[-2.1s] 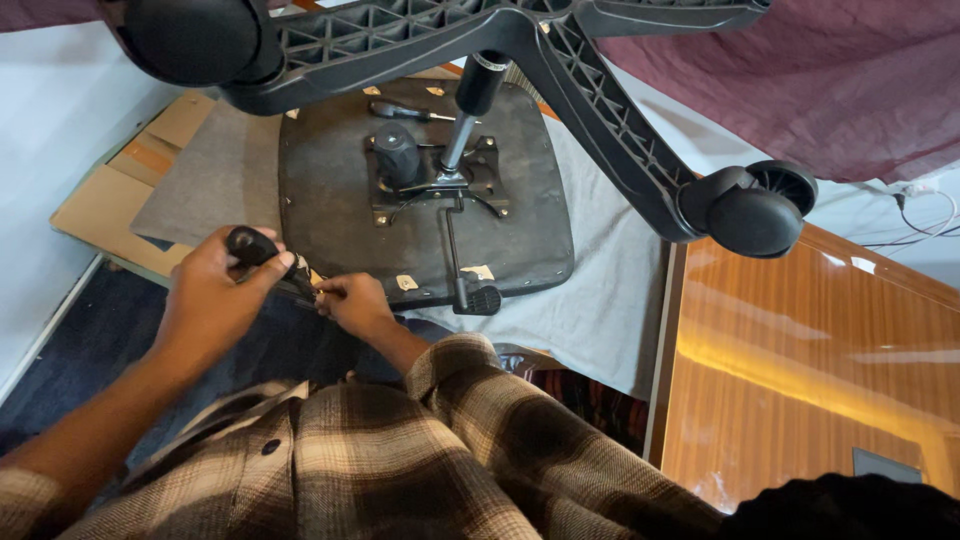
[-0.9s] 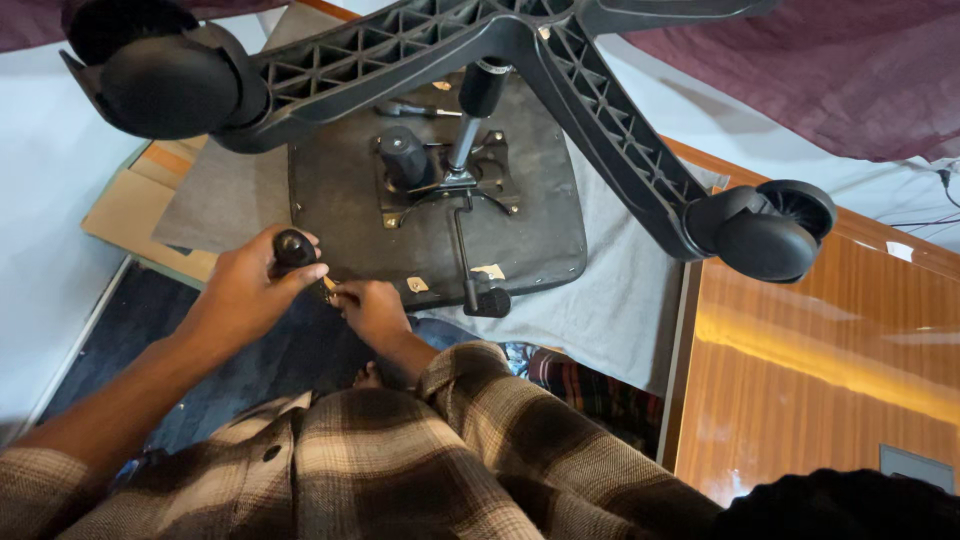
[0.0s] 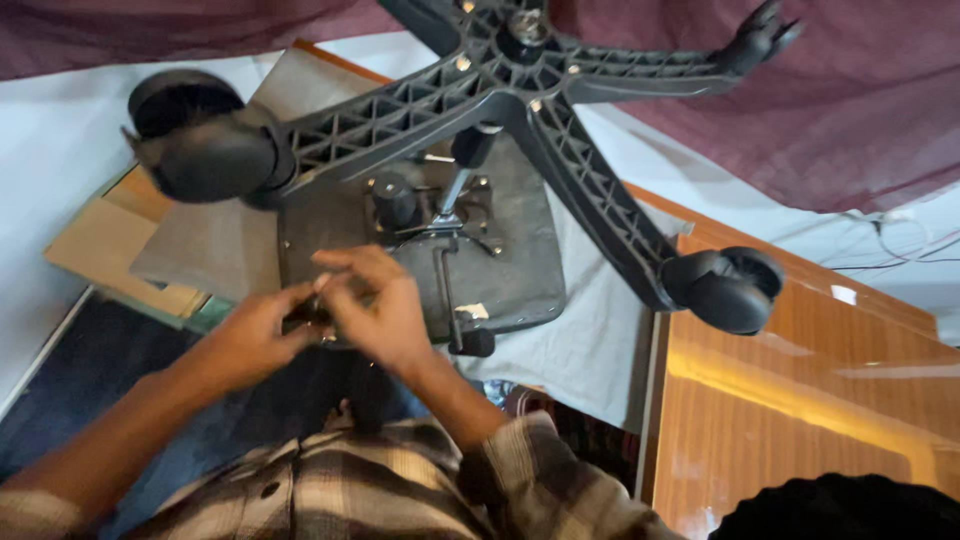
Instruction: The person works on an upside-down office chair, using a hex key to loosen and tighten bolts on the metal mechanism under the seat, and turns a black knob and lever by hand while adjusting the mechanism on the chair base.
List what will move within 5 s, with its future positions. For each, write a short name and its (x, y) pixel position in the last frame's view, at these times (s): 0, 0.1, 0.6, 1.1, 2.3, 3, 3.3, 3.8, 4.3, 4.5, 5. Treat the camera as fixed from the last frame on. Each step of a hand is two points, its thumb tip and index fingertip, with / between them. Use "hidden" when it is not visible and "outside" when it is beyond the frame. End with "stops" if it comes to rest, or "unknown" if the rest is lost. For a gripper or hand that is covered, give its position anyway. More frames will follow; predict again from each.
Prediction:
black-handled screwdriver: (310, 310) (321, 312) (303, 297) (306, 302) (310, 299) (295, 291) (310, 297) (300, 301) (304, 300) (292, 304) (312, 299)
left hand: (324, 334)/(329, 298) (321, 338)/(328, 302) (306, 313)/(304, 282) (317, 331)/(329, 266) (313, 313)/(314, 261) (306, 305)/(316, 226) (309, 317)/(315, 275) (292, 309)/(305, 271) (304, 317)/(307, 257) (310, 313)/(308, 238) (320, 318)/(331, 254)
right hand: (329, 288)/(328, 262) (313, 314)/(308, 285) (292, 311)/(307, 287) (299, 316)/(300, 285) (296, 307)/(324, 292) (301, 293)/(303, 272) (291, 309)/(315, 291) (283, 312)/(300, 292) (290, 307)/(302, 286) (298, 306)/(291, 281) (303, 302)/(312, 289)

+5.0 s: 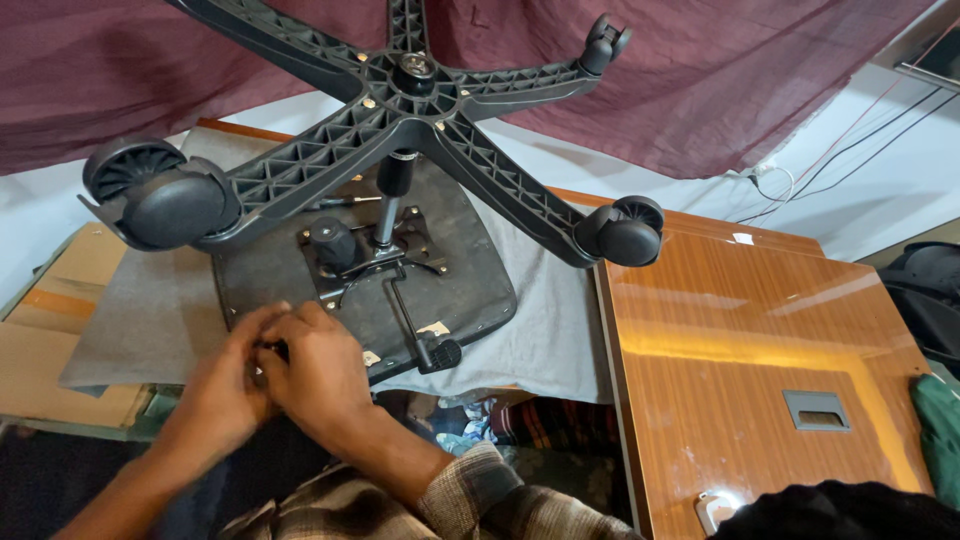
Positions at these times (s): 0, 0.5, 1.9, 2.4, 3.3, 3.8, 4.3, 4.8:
black-handled screwdriver: (270, 353) (265, 355) (267, 352) (250, 351) (267, 357) (258, 369) stops
left hand: (281, 370)/(280, 306) (268, 375)/(275, 315) (273, 379)/(291, 314) (262, 366)/(253, 291) (267, 384)/(254, 310) (268, 379)/(243, 294) (279, 381)/(248, 279) (280, 375)/(219, 280)
right hand: (261, 355)/(268, 341) (249, 364)/(264, 344) (259, 361)/(258, 336) (246, 360)/(239, 337) (259, 373)/(261, 342) (261, 364)/(256, 345) (257, 368)/(253, 356) (252, 364)/(251, 342)

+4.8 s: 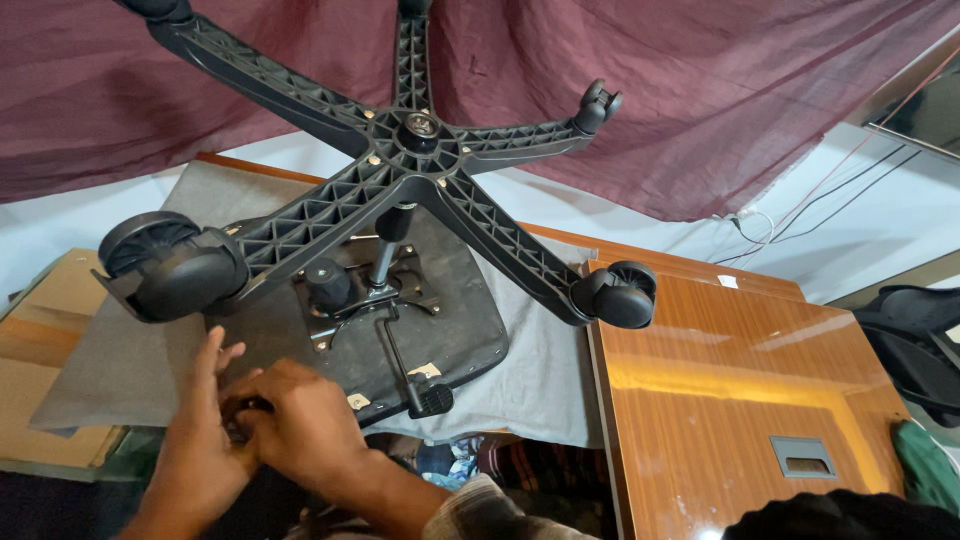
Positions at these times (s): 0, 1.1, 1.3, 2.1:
black-handled screwdriver: (247, 411) (264, 394) stops
left hand: (266, 422)/(210, 325) (265, 402)/(258, 349) (259, 410)/(244, 331) (258, 420)/(264, 369)
right hand: (239, 414)/(240, 390) (255, 397)/(273, 381) (250, 405)/(251, 385) (247, 411)/(266, 385)

